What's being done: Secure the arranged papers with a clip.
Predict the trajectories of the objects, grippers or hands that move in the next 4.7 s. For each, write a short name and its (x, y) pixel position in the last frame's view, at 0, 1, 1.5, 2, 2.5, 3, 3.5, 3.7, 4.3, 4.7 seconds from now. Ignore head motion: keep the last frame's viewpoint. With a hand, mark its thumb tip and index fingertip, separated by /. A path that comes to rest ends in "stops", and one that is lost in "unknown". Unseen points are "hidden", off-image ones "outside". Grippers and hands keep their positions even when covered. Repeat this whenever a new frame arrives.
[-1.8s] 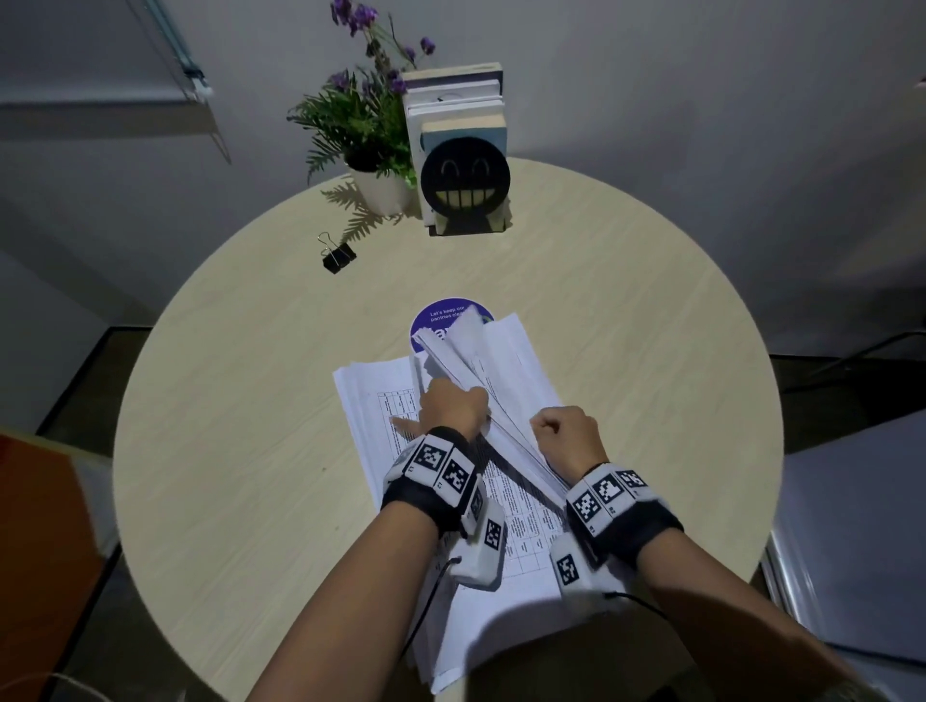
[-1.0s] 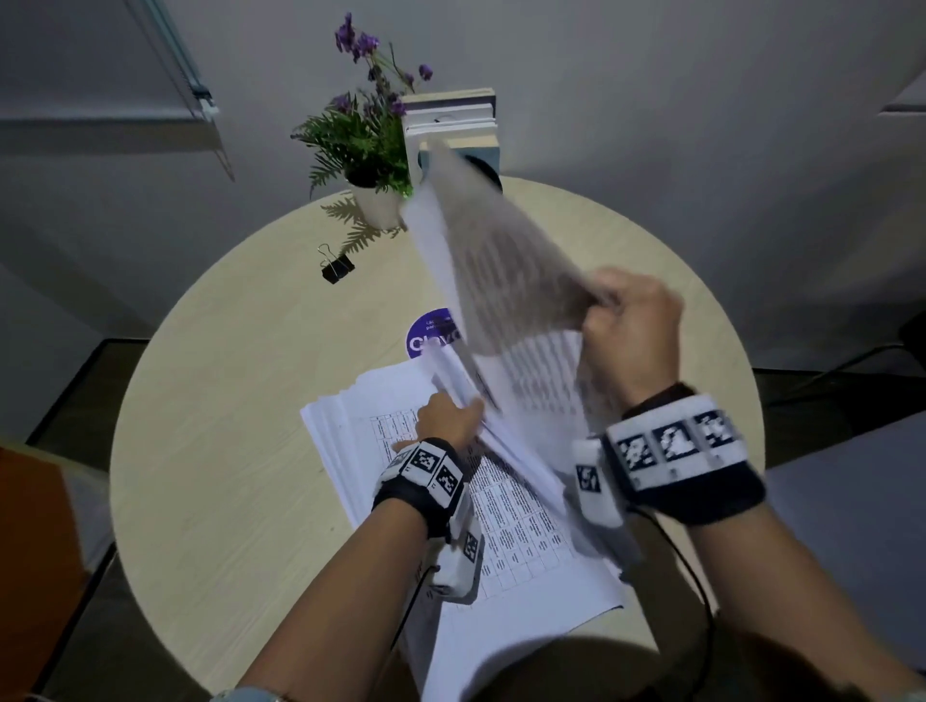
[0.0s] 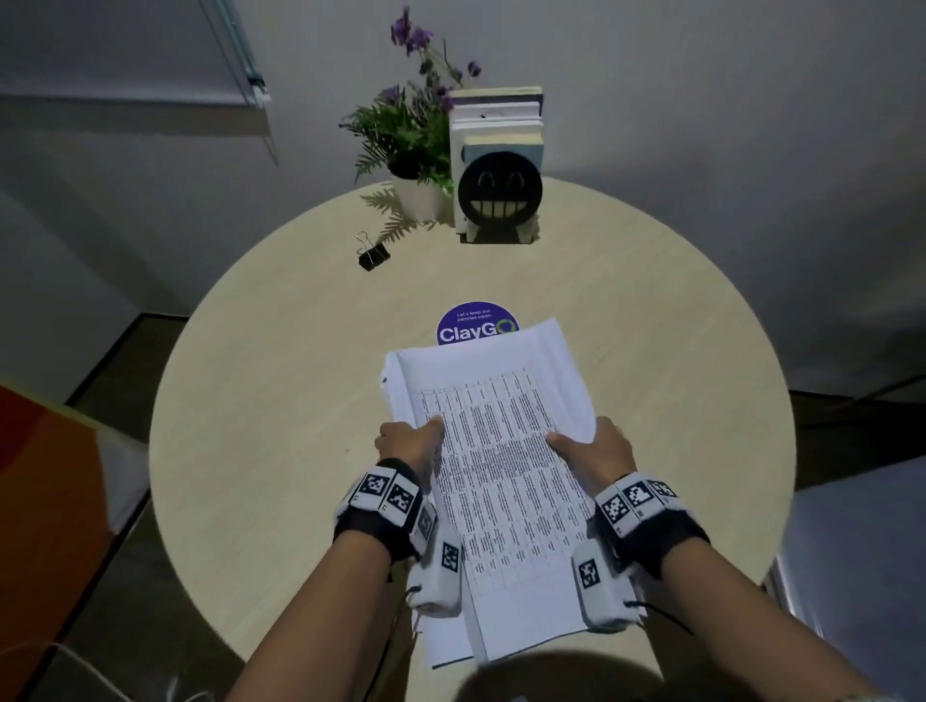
stack of printed papers: (499, 463) (508, 362) (502, 337) (477, 345) (504, 330) (502, 311) (486, 322) (507, 324) (525, 318) (505, 442)
left hand: (440, 414)/(392, 430) (374, 231)/(375, 212) (441, 282)/(418, 253) (430, 312)/(408, 282) (430, 253)/(410, 223) (412, 226)/(401, 207) (421, 272)/(415, 250) (466, 272)/(453, 236) (397, 350)/(398, 369) (405, 428)/(379, 449)
right hand: (545, 437)/(581, 429) (629, 249)/(669, 191) (570, 316)/(580, 292) (531, 335)/(549, 309) (588, 267)/(587, 251) (574, 256)/(593, 231) (569, 197)/(649, 88) (479, 224)/(475, 169) (656, 220)/(657, 235) (608, 447)/(615, 467)

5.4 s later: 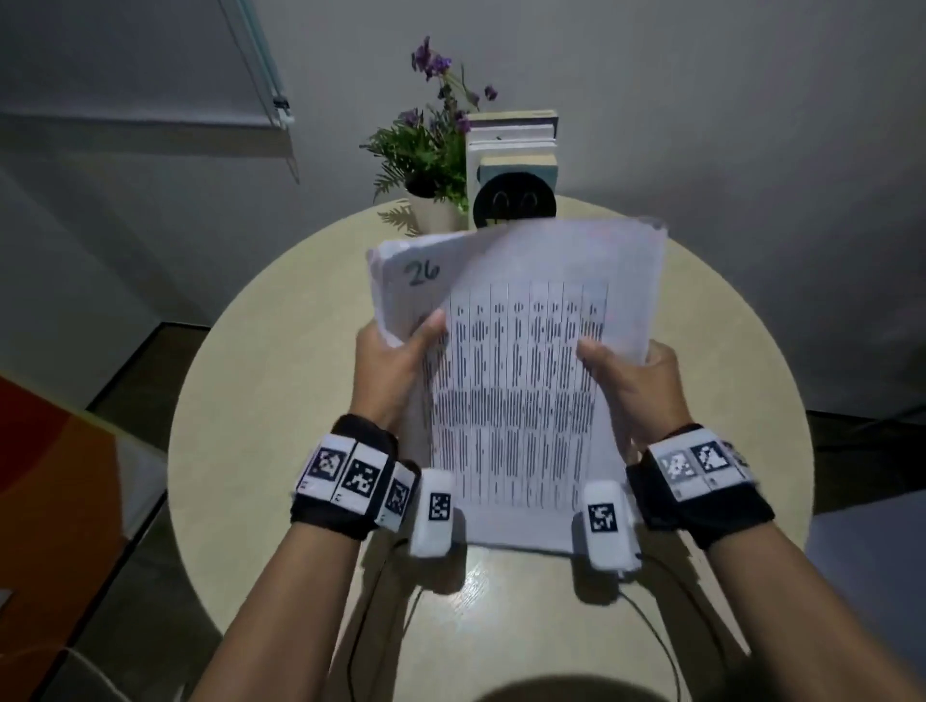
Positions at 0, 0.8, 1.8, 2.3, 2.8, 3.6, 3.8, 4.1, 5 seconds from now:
stack of printed papers: (514, 402) (511, 374) (490, 460) (495, 461) (487, 460) (487, 460) (487, 460) (487, 460) (495, 466)
black binder clip: (388, 270) (388, 270) (388, 270) (388, 270) (388, 270) (393, 264) (399, 268) (387, 270) (458, 357)
left hand: (443, 316)/(438, 308) (457, 307)/(421, 271) (411, 397)/(393, 415) (418, 415)/(401, 418) (390, 398)/(377, 397) (392, 265)/(373, 261) (397, 259)/(394, 262) (382, 262)/(383, 265) (441, 367)/(424, 345)
right hand: (574, 345)/(585, 345) (564, 358)/(581, 329) (536, 407)/(560, 388) (541, 417)/(559, 391) (544, 354)/(560, 332) (414, 383)/(430, 345) (414, 381)/(431, 345) (420, 375)/(440, 343) (461, 338)/(462, 341)

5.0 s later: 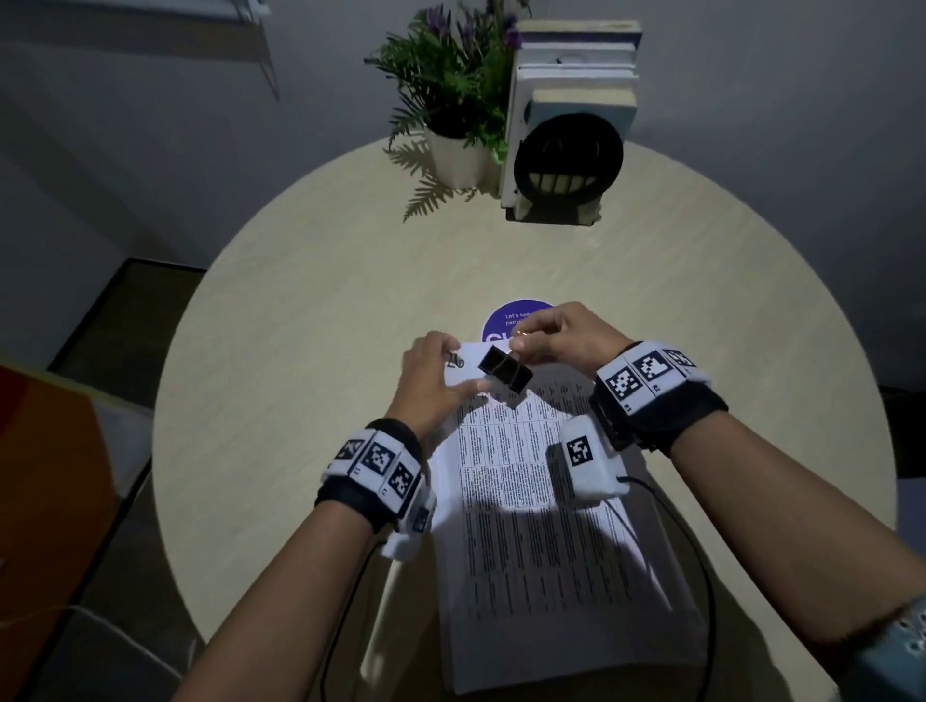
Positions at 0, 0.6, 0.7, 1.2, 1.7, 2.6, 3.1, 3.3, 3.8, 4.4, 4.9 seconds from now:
stack of printed papers: (541, 492) (537, 491) (539, 491) (546, 487) (554, 495) (550, 485) (553, 484) (554, 489) (560, 492) stops
black binder clip: (505, 369) (507, 394) (507, 394) (507, 395) (512, 369) (492, 317) (504, 323) (506, 324) (526, 325) (506, 339) (484, 338)
left hand: (482, 378)/(460, 348) (429, 395)/(433, 407) (427, 384)/(437, 403) (443, 373)/(421, 377) (453, 374)/(456, 369) (455, 377)/(479, 338) (467, 364)/(495, 331) (477, 360)/(488, 358) (477, 349)/(489, 338) (473, 352)/(477, 373) (469, 360)/(473, 371)
right hand: (510, 345)/(508, 346) (522, 375)/(515, 373) (522, 375)/(515, 373) (524, 377)/(517, 373) (519, 354)/(515, 342) (486, 304)/(483, 290) (495, 309)/(489, 296) (503, 307)/(501, 298) (526, 307)/(525, 299) (503, 316)/(496, 317) (477, 313)/(472, 315)

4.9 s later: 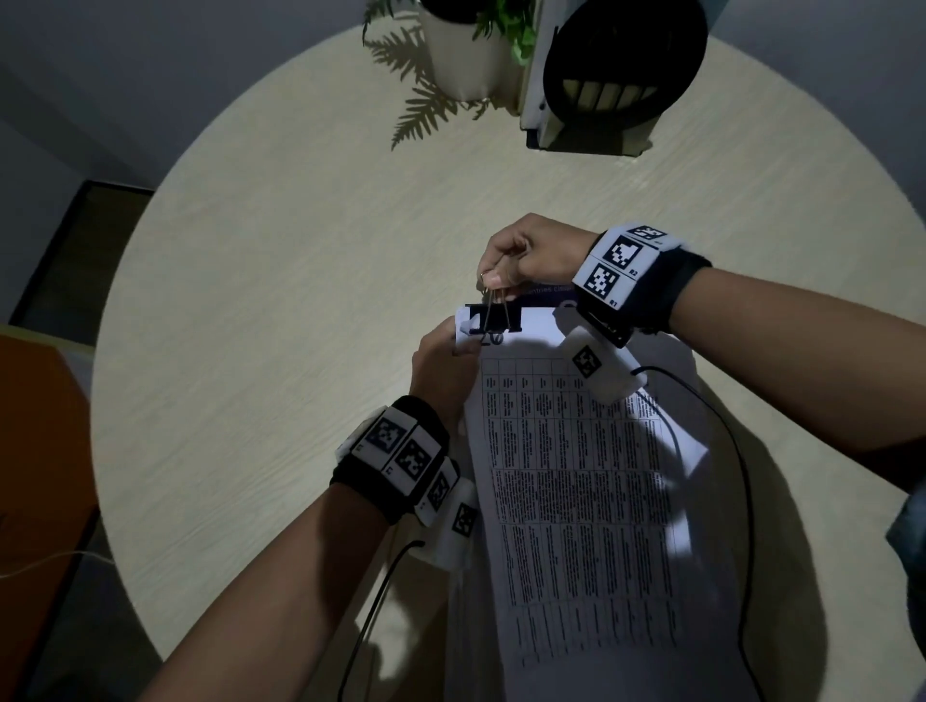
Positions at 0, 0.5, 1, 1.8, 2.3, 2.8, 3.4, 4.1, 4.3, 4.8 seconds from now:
stack of printed papers: (582, 492) (579, 492) (584, 494) (589, 500) (588, 504) (598, 502) (605, 509) (593, 527) (583, 518) (599, 510)
black binder clip: (495, 317) (505, 315) (518, 320) (533, 312) (540, 317) (531, 319) (529, 324) (532, 335) (520, 340) (513, 357)
left hand: (476, 343)/(480, 352) (473, 322)/(483, 346) (494, 308)/(504, 329) (505, 331)/(513, 336) (501, 307)/(486, 343) (512, 310)/(508, 344) (513, 361)/(497, 338) (530, 456)/(508, 437) (505, 458)/(475, 442) (521, 483)/(473, 451)
right hand: (487, 282)/(480, 283) (503, 277)/(497, 277) (511, 284)/(507, 287) (530, 274)/(532, 278) (531, 278)/(534, 282) (519, 282)/(528, 288) (514, 289)/(522, 301) (713, 494)/(704, 515) (711, 505)/(706, 486) (733, 532)/(726, 525)

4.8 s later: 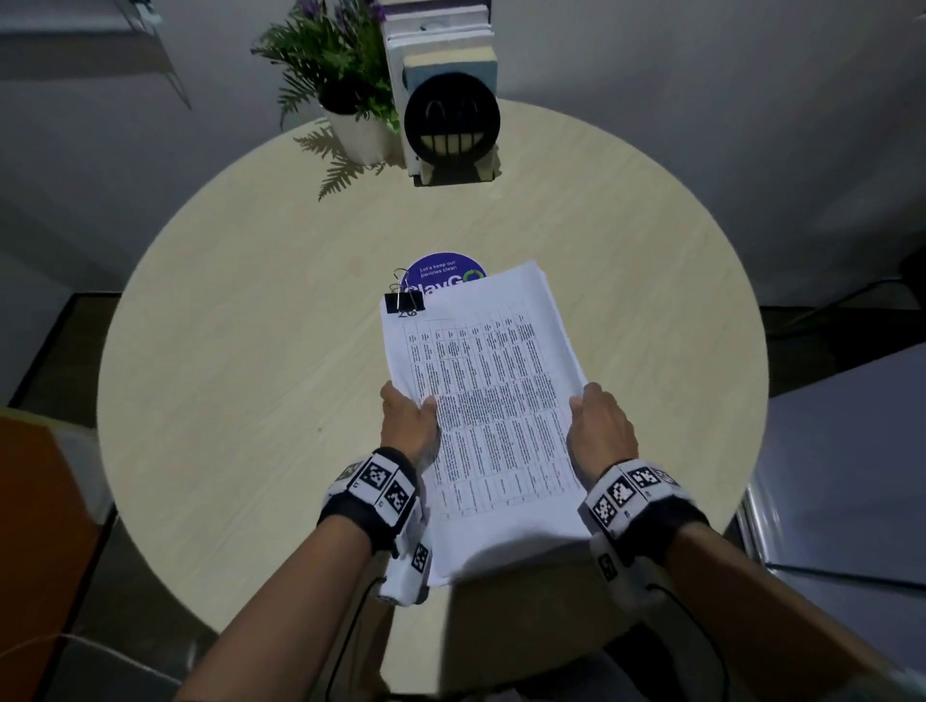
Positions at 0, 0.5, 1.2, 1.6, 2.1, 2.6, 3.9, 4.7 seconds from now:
stack of printed papers: (489, 405) (459, 403) (362, 347) (371, 350) (365, 349) (366, 347) (340, 334) (263, 219)
black binder clip: (404, 301) (371, 304) (289, 259) (292, 257) (289, 258) (290, 248) (258, 237) (191, 145)
left hand: (428, 395)/(395, 386) (394, 427)/(374, 424) (280, 266)/(249, 249) (284, 254)/(287, 252) (291, 266)/(292, 259) (314, 262)/(282, 266) (295, 337)/(290, 335) (222, 264)/(199, 275)
right hand: (578, 395)/(582, 400) (535, 399)/(541, 389) (427, 373)/(449, 355) (435, 371)/(455, 355) (431, 369)/(453, 356) (438, 369)/(447, 360) (395, 358)/(405, 336) (325, 243)/(354, 216)

